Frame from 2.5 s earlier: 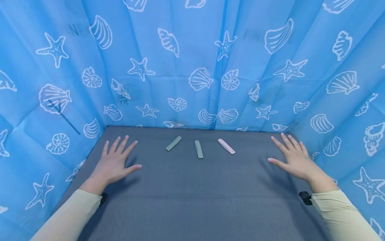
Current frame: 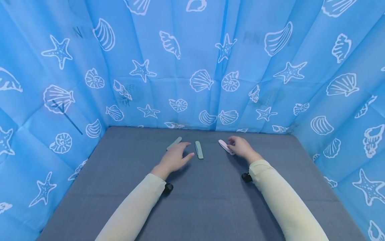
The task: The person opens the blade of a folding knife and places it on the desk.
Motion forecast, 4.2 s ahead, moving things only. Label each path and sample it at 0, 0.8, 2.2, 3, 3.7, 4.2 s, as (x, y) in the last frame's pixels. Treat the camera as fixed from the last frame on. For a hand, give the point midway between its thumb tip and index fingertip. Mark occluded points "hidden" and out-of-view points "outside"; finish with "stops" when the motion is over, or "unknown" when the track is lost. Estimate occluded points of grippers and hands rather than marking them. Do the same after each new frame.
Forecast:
pink folding knife: (226, 147) (225, 150) (224, 159) (222, 164) (221, 164) (220, 162)
left hand: (196, 149) (208, 154) (223, 154) (223, 161) (222, 162) (220, 160)
right hand: (232, 143) (231, 150) (228, 159) (225, 163) (223, 158) (224, 155)

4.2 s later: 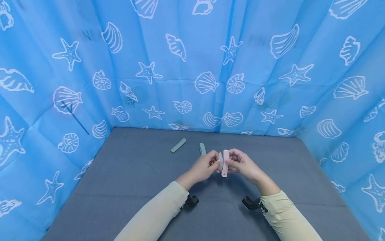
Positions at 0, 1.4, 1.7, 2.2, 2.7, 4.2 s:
pink folding knife: (224, 164) (224, 168) (222, 169) (219, 165) (217, 157) (214, 148)
left hand: (224, 162) (217, 160) (216, 161) (209, 154) (203, 147) (197, 143)
right hand: (229, 157) (231, 154) (230, 157) (233, 157) (236, 155) (234, 149)

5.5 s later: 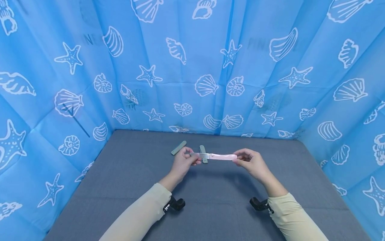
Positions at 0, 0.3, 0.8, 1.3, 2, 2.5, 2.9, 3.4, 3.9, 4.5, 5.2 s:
pink folding knife: (215, 157) (217, 159) (223, 160) (232, 165) (240, 171) (243, 173) stops
green folding knife: (203, 153) (203, 153) (203, 153) (203, 153) (203, 153) (203, 153) (202, 153) (201, 155) (201, 158) (203, 160) (208, 161)
left hand: (200, 154) (202, 158) (203, 158) (202, 155) (202, 152) (205, 149) (206, 150) (206, 157) (207, 160) (206, 163) (213, 163)
right hand: (237, 158) (240, 161) (248, 161) (256, 166) (264, 172) (267, 175) (267, 175) (267, 174) (266, 171) (252, 161) (229, 154)

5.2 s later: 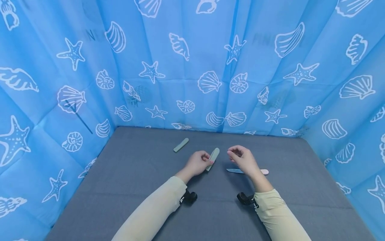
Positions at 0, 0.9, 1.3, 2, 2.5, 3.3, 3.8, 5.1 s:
green folding knife: (212, 159) (214, 164) (213, 169) (211, 168) (210, 166) (210, 158) (209, 160) (209, 169)
left hand: (216, 160) (218, 165) (216, 168) (213, 165) (210, 162) (203, 152) (200, 153) (198, 162)
right hand: (232, 152) (222, 152) (218, 157) (219, 156) (220, 155) (226, 150) (225, 152) (222, 159)

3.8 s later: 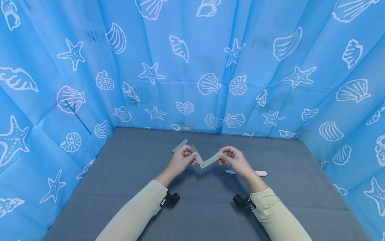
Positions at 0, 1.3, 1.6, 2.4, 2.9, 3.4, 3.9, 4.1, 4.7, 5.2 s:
green folding knife: (208, 161) (208, 170) (207, 168) (205, 152) (204, 149) (204, 152) (204, 155) (204, 155) (210, 155) (210, 160)
left hand: (199, 154) (197, 164) (196, 162) (191, 151) (191, 149) (190, 152) (190, 154) (192, 154) (185, 152) (180, 147)
right hand: (224, 153) (221, 160) (222, 158) (224, 148) (225, 147) (225, 153) (225, 156) (226, 156) (230, 157) (229, 159)

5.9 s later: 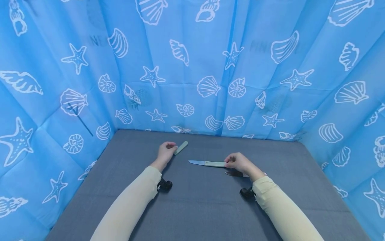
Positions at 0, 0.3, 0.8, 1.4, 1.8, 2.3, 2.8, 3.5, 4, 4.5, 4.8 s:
green folding knife: (181, 147) (181, 147) (182, 148) (182, 150) (182, 151) (182, 152) (187, 151) (202, 159) (202, 166) (202, 173) (201, 172)
left hand: (180, 145) (180, 145) (183, 147) (183, 151) (182, 154) (183, 155) (189, 155) (204, 162) (205, 167) (205, 172) (203, 170)
right hand: (228, 165) (229, 165) (229, 164) (232, 162) (229, 160) (224, 160) (218, 155) (211, 150) (208, 153) (205, 159) (206, 158)

